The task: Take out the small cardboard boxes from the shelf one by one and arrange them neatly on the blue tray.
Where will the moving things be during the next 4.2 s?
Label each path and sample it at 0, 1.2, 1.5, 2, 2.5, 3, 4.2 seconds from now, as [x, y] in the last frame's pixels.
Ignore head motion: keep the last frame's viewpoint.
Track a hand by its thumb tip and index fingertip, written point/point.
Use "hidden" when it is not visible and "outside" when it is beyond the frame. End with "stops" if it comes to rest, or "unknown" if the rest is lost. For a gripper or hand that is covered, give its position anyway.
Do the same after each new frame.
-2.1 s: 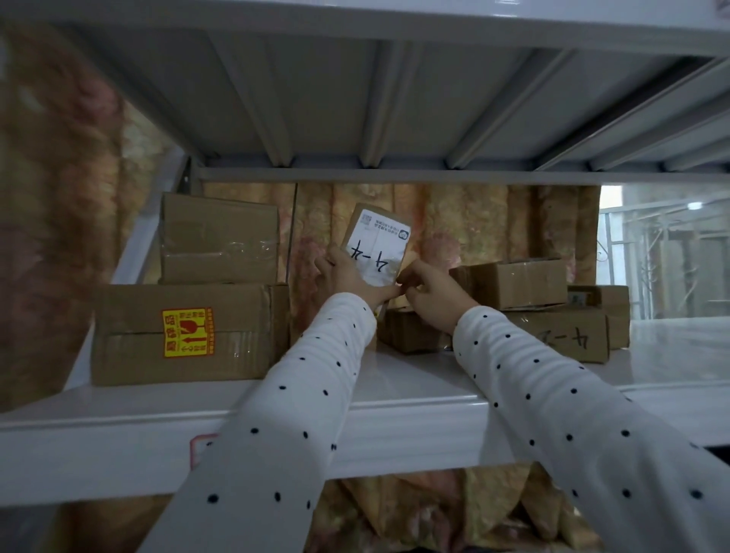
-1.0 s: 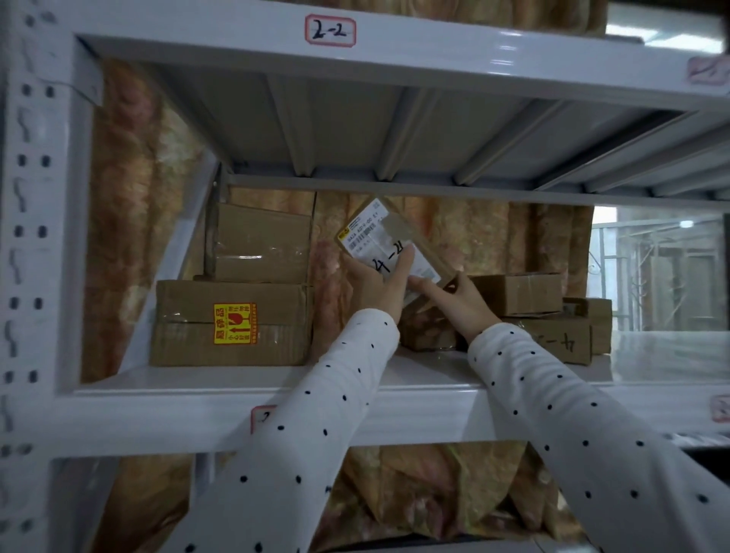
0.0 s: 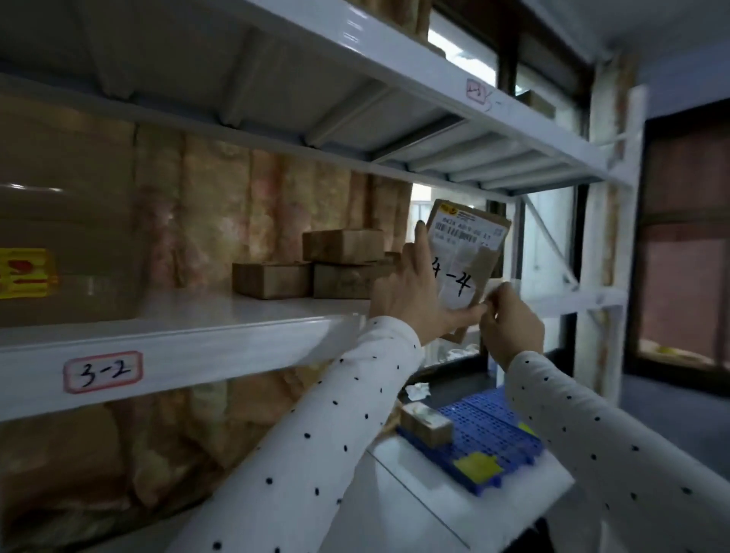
small cardboard box with white label marked 4-4: [462, 265] [622, 456] [602, 434] [574, 408] [526, 391] [484, 411] [450, 422]
left hand: [483, 304]/[418, 215] [667, 485]/[595, 422] [638, 453]/[580, 405] [601, 418]/[555, 384] [551, 397]/[511, 373] [507, 409]/[473, 396] [477, 418]/[460, 417]
right hand: [490, 300]/[493, 305] [724, 464]/[727, 472] [677, 439]/[678, 439] [625, 410]/[627, 407] [566, 390]/[563, 387] [514, 404]/[506, 400] [492, 406]/[491, 409]

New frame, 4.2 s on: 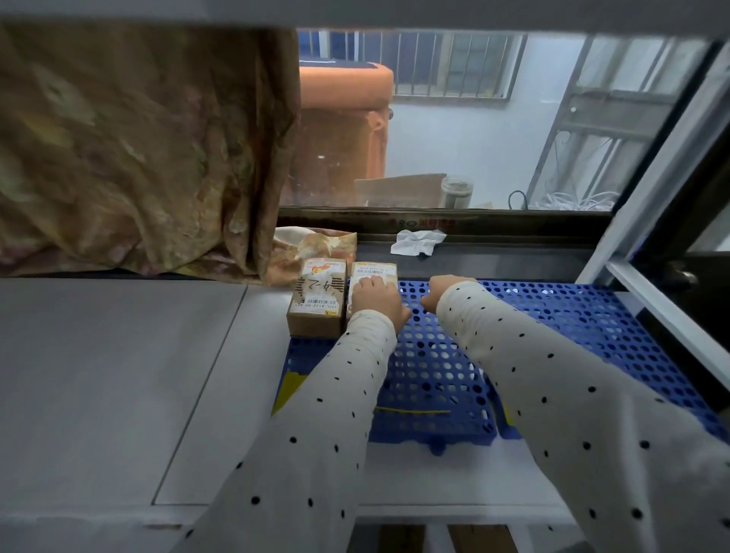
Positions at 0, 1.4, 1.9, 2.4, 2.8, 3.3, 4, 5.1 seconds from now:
right hand: [427, 295]/[435, 297] [612, 306]/[625, 251] [667, 344]/[660, 257] unknown

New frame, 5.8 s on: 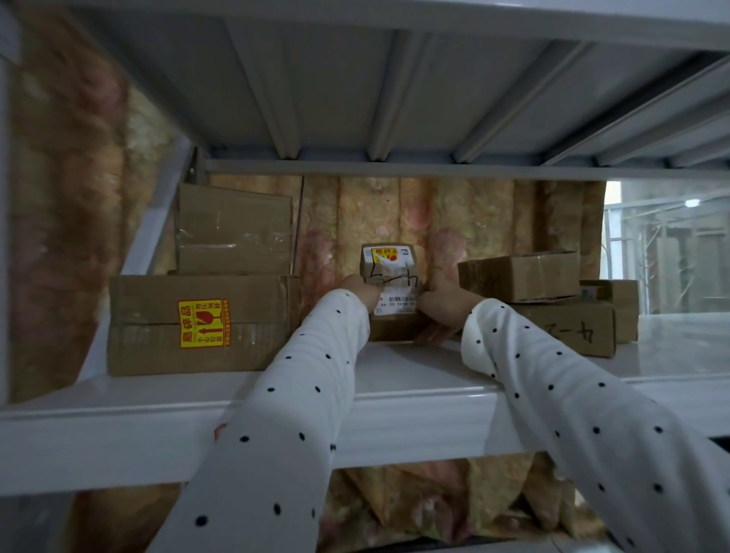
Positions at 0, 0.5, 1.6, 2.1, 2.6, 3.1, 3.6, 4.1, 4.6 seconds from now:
small cardboard box with fragile sticker marked 4-5: [391, 291] [373, 284] [604, 228] outside hidden hidden outside outside outside
left hand: [369, 299]/[368, 299] [427, 292]/[350, 261] [652, 293]/[521, 190] outside unknown
right hand: [411, 300]/[423, 288] [399, 307]/[396, 293] outside unknown

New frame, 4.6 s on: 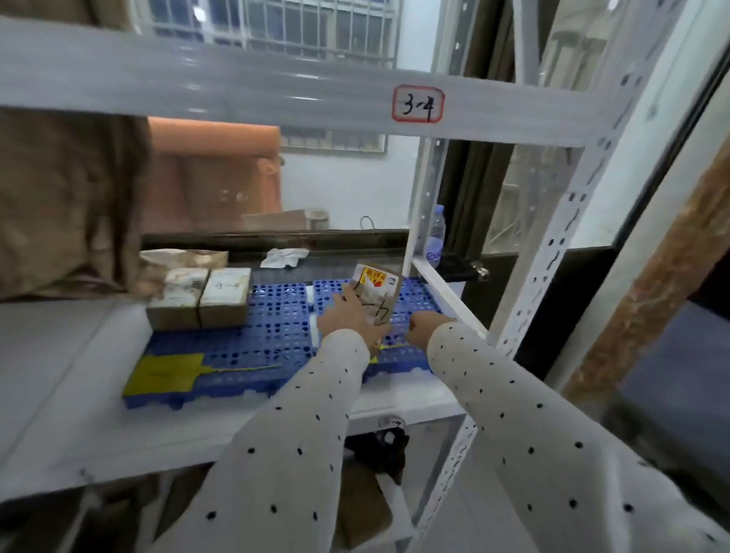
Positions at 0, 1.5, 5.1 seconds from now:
small cardboard box with fragile sticker marked 4-5: [374, 299] [261, 285] hidden
left hand: [392, 322]/[342, 283] [285, 284]/[249, 274] unknown
right hand: [409, 332]/[412, 330] [312, 282]/[317, 286] unknown

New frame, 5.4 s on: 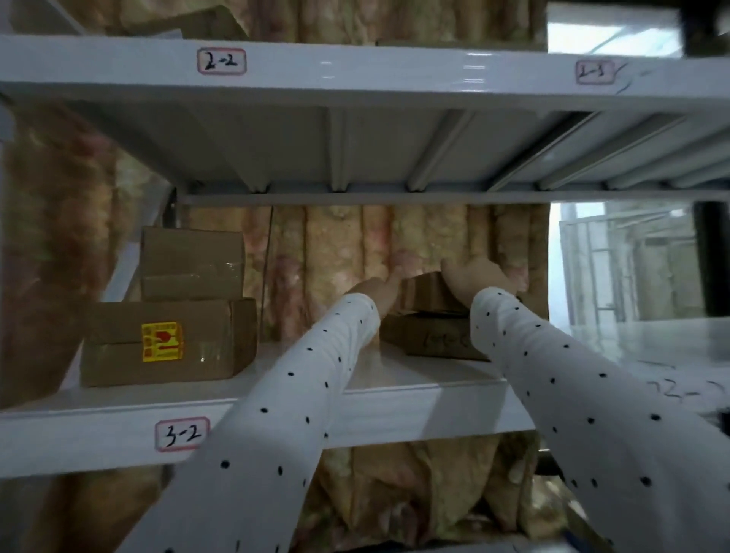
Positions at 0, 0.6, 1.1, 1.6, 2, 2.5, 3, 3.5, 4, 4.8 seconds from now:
small taped cardboard box with torn shipping label: [431, 293] [373, 281] [353, 275] [340, 266] [340, 267] [373, 269] [388, 262] outside outside outside
left hand: [401, 264]/[382, 291] [368, 274]/[351, 263] [360, 271]/[337, 258] [349, 254]/[349, 266] [336, 256]/[343, 267] [368, 267]/[340, 253] [413, 292]/[359, 243] outside/[687, 280] outside outside
right hand: [447, 256]/[465, 277] [389, 270]/[397, 269] [361, 269]/[371, 262] [363, 268]/[358, 252] [355, 273]/[361, 270] [363, 278]/[376, 273] [390, 315]/[401, 278] outside unknown

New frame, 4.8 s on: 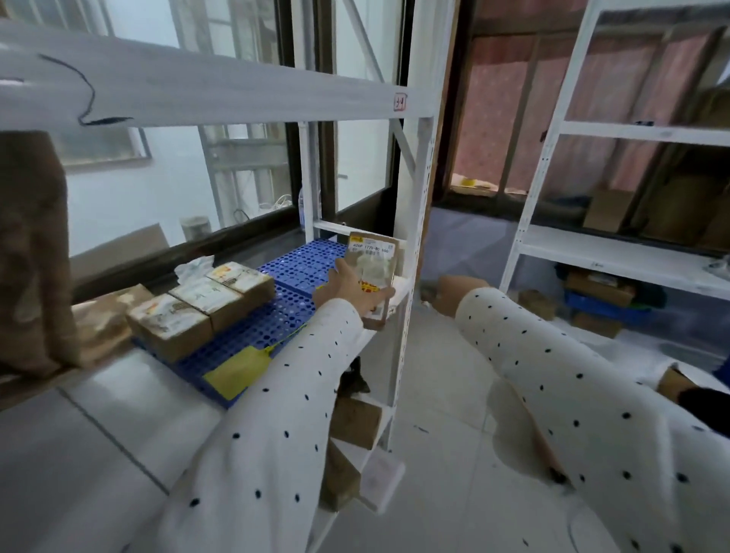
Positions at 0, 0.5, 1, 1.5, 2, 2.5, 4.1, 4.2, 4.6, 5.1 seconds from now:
small taped cardboard box with torn shipping label: [371, 274] [321, 229] [254, 235] [250, 245] [258, 253] [258, 253] [258, 253] [258, 253] hidden hidden
left hand: [394, 288]/[344, 265] [343, 238]/[295, 230] [263, 239]/[210, 251] [245, 246]/[205, 257] [242, 236]/[196, 247] [263, 186]/[235, 188] unknown
right hand: [431, 294]/[439, 296] [367, 257]/[374, 258] [288, 240]/[294, 242] [260, 251]/[257, 251] [266, 238]/[264, 234] [297, 180]/[291, 171] unknown

